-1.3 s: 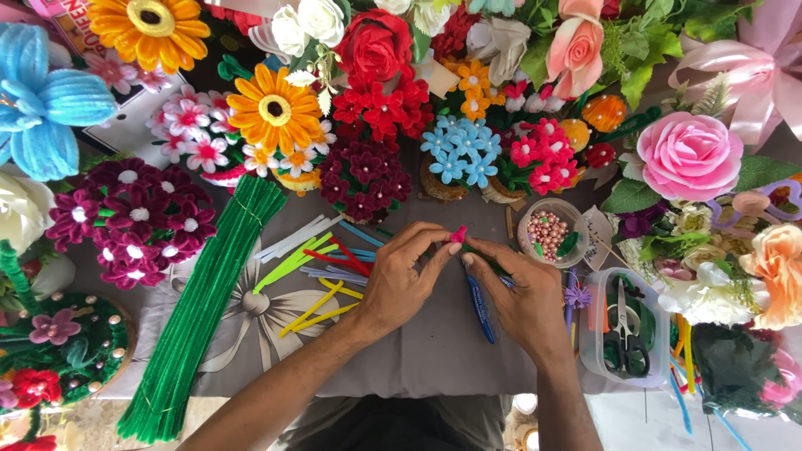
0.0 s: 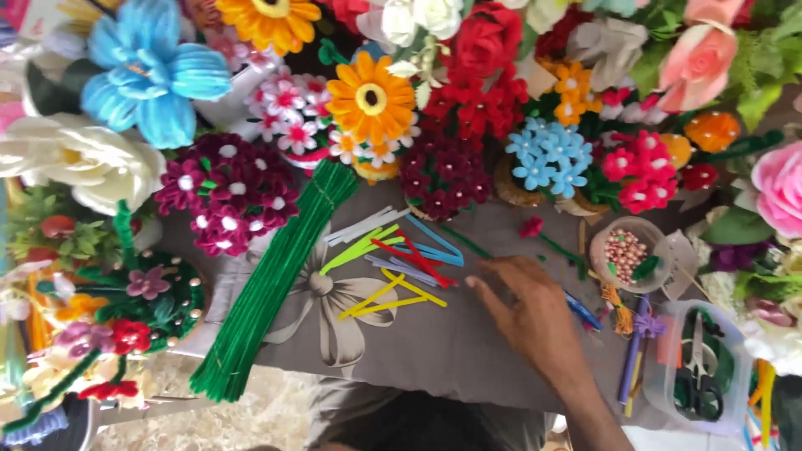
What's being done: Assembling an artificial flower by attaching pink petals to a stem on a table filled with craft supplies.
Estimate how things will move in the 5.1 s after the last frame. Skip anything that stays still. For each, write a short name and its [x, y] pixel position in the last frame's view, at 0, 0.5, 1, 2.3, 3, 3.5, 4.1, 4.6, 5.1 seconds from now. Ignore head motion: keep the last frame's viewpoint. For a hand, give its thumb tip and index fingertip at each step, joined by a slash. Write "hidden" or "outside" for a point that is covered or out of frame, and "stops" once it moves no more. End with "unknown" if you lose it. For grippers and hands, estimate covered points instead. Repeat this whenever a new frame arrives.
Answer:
short red pipe cleaner: [422, 261] [452, 257] [458, 253] [470, 282] [477, 269] [474, 270] [477, 285] [478, 281] [475, 295]
right hand: [472, 284]/[477, 263] [463, 280]/[464, 271] [479, 284]/[481, 281] [498, 320]/[493, 329] [502, 326]/[500, 320] [505, 324]/[512, 318] [522, 319]/[528, 316] [517, 323]/[521, 317] [511, 329]/[511, 325]

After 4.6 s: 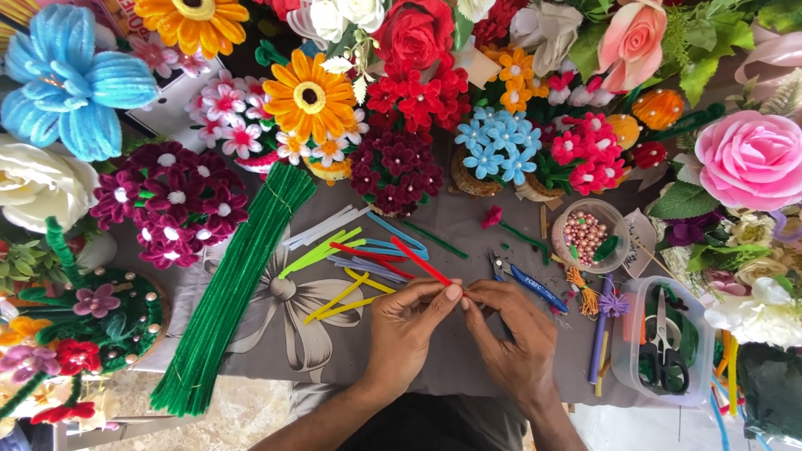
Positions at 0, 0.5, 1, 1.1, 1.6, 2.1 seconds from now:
short red pipe cleaner: [425, 264] [423, 279] [440, 303] [443, 303] [451, 303] [459, 297]
left hand: [455, 289]/[460, 287] [410, 254]/[425, 252] [440, 291]/[449, 295] [443, 294]/[453, 296] [456, 295]/[467, 293] [460, 299]/[469, 296]

